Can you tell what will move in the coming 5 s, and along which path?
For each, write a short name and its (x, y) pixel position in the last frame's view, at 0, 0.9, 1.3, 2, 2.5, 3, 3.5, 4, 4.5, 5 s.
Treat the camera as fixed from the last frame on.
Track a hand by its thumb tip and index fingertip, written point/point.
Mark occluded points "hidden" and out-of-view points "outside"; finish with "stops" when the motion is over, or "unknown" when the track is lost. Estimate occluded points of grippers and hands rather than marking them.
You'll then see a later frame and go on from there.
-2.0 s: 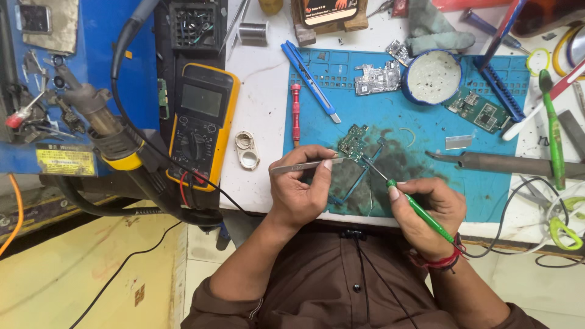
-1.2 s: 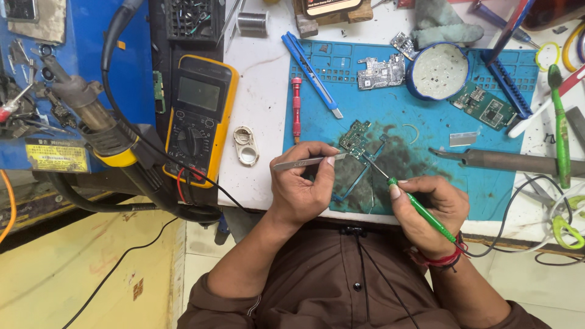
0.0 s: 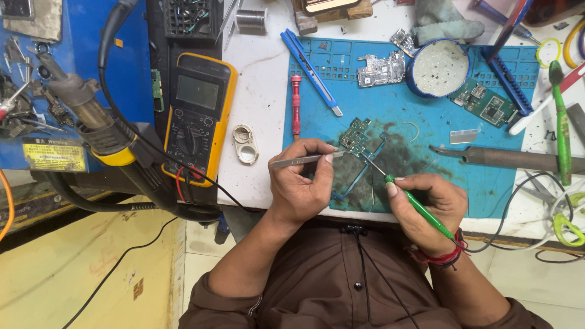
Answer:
green-handled soldering iron: (408, 196) (410, 194) (412, 198) (475, 214) (482, 203) (476, 206) (474, 206) (478, 205) (448, 213) (414, 198)
right hand: (394, 186)/(399, 183) (397, 185)/(404, 183) (399, 189)/(405, 186) (469, 200)/(477, 202) (476, 192)/(483, 195) (471, 193)/(476, 195) (468, 192)/(473, 195) (473, 191)/(477, 195) (437, 202)/(443, 196) (400, 188)/(408, 185)

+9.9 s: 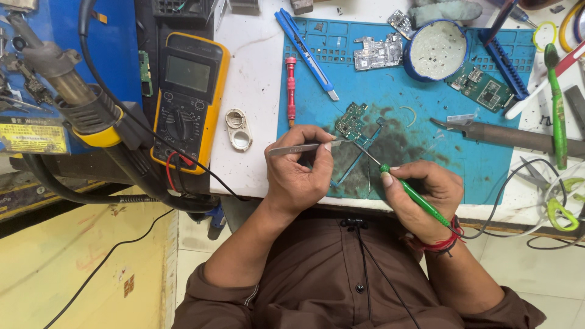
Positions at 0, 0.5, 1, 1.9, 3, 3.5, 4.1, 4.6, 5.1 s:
metal tweezers: (305, 147) (303, 148) (304, 147) (288, 167) (297, 156) (302, 156) (308, 156) stops
green-handled soldering iron: (402, 184) (403, 184) (402, 184) (446, 206) (462, 194) (460, 194) (403, 188) stops
left hand: (325, 144)/(327, 139) (325, 143)/(326, 138) (324, 143)/(325, 138) (317, 152)/(310, 135) (335, 142)/(331, 129) (337, 143)/(335, 132) (340, 145)/(339, 137) stops
right hand: (390, 176)/(394, 173) (390, 176)/(396, 172) (390, 176)/(395, 172) (435, 195)/(447, 190) (452, 181)/(463, 184) (450, 182)/(461, 184) (389, 179)/(397, 174) (388, 179)/(395, 176) (387, 180)/(392, 176)

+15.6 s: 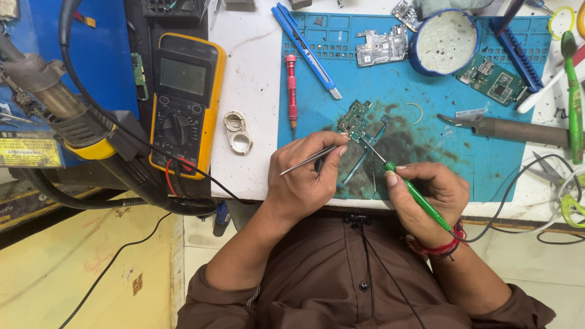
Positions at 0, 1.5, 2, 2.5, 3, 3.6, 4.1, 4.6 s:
metal tweezers: (312, 158) (312, 158) (310, 158) (304, 155) (305, 154) (305, 155) (305, 155) (294, 159)
green-handled soldering iron: (407, 184) (405, 183) (408, 182) (406, 178) (404, 177) (402, 176) (400, 176) (407, 167)
left hand: (342, 146)/(341, 139) (342, 146)/(341, 139) (343, 145)/(341, 137) (337, 141)/(336, 132) (336, 142)/(336, 134) (336, 142)/(336, 134) (336, 143)/(335, 134) (331, 144)/(326, 132)
right hand: (394, 174)/(402, 171) (391, 173)/(399, 170) (393, 174)/(402, 168) (391, 168)/(399, 164) (389, 168)/(396, 165) (387, 168)/(396, 162) (387, 168)/(394, 162) (395, 164)/(389, 147)

